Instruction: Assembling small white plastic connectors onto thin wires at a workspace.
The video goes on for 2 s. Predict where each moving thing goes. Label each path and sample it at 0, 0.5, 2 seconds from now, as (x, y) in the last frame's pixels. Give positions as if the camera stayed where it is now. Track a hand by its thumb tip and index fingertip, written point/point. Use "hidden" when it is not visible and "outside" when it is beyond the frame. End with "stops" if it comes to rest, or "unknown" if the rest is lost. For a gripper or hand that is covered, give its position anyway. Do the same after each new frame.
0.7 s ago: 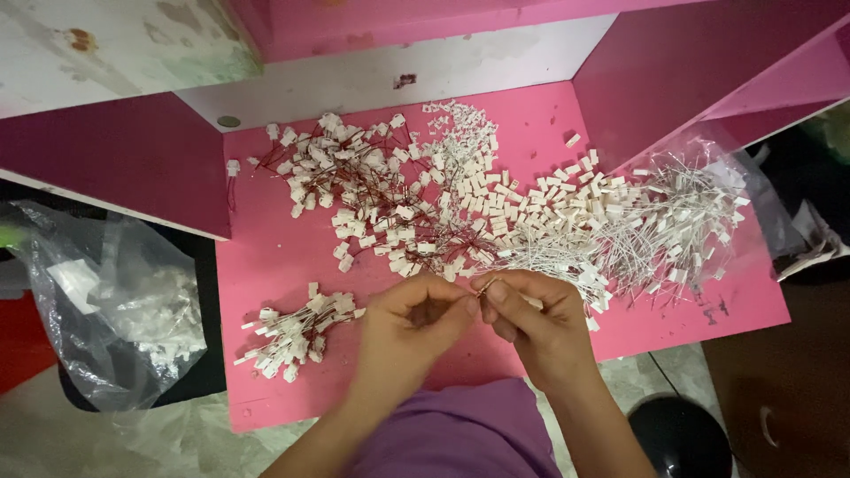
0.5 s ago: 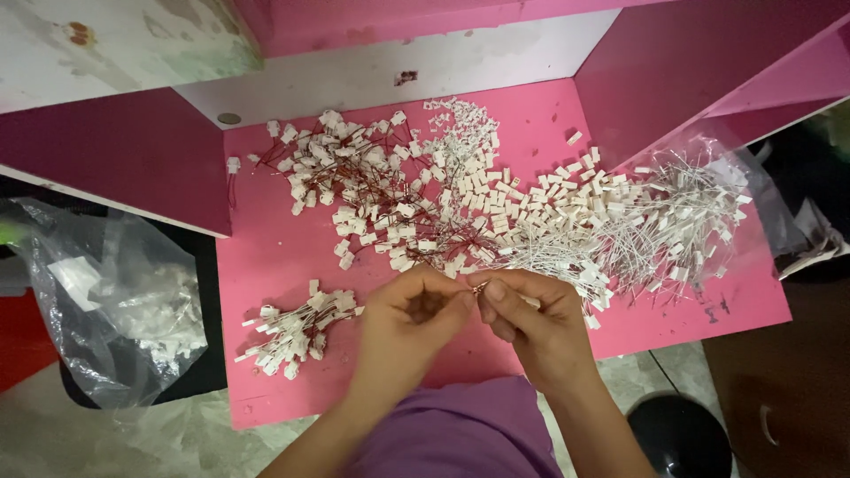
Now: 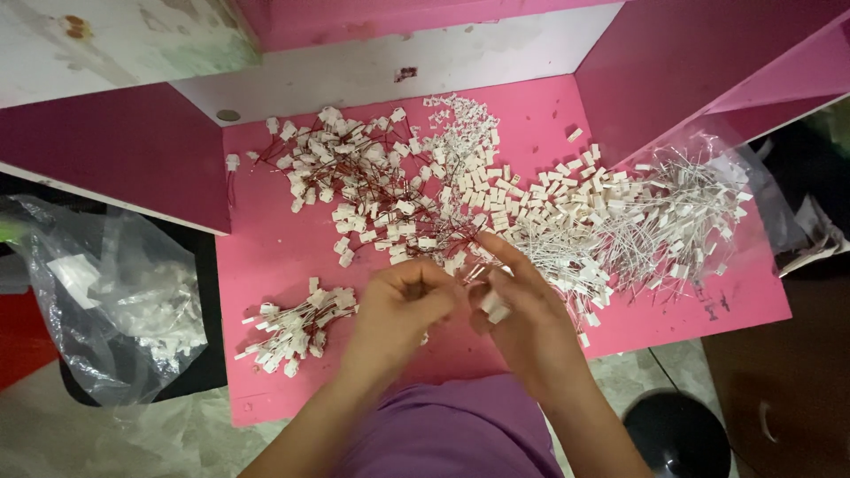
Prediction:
thin wire pair with white plug: (454, 285) (453, 307) (453, 306)
small white connector housing: (494, 307) (498, 296) (478, 298)
left hand: (457, 295)/(459, 295) (447, 309)/(447, 314) (459, 312)/(451, 318)
right hand: (495, 276)/(475, 253) (502, 305)/(471, 283) (484, 300)/(469, 294)

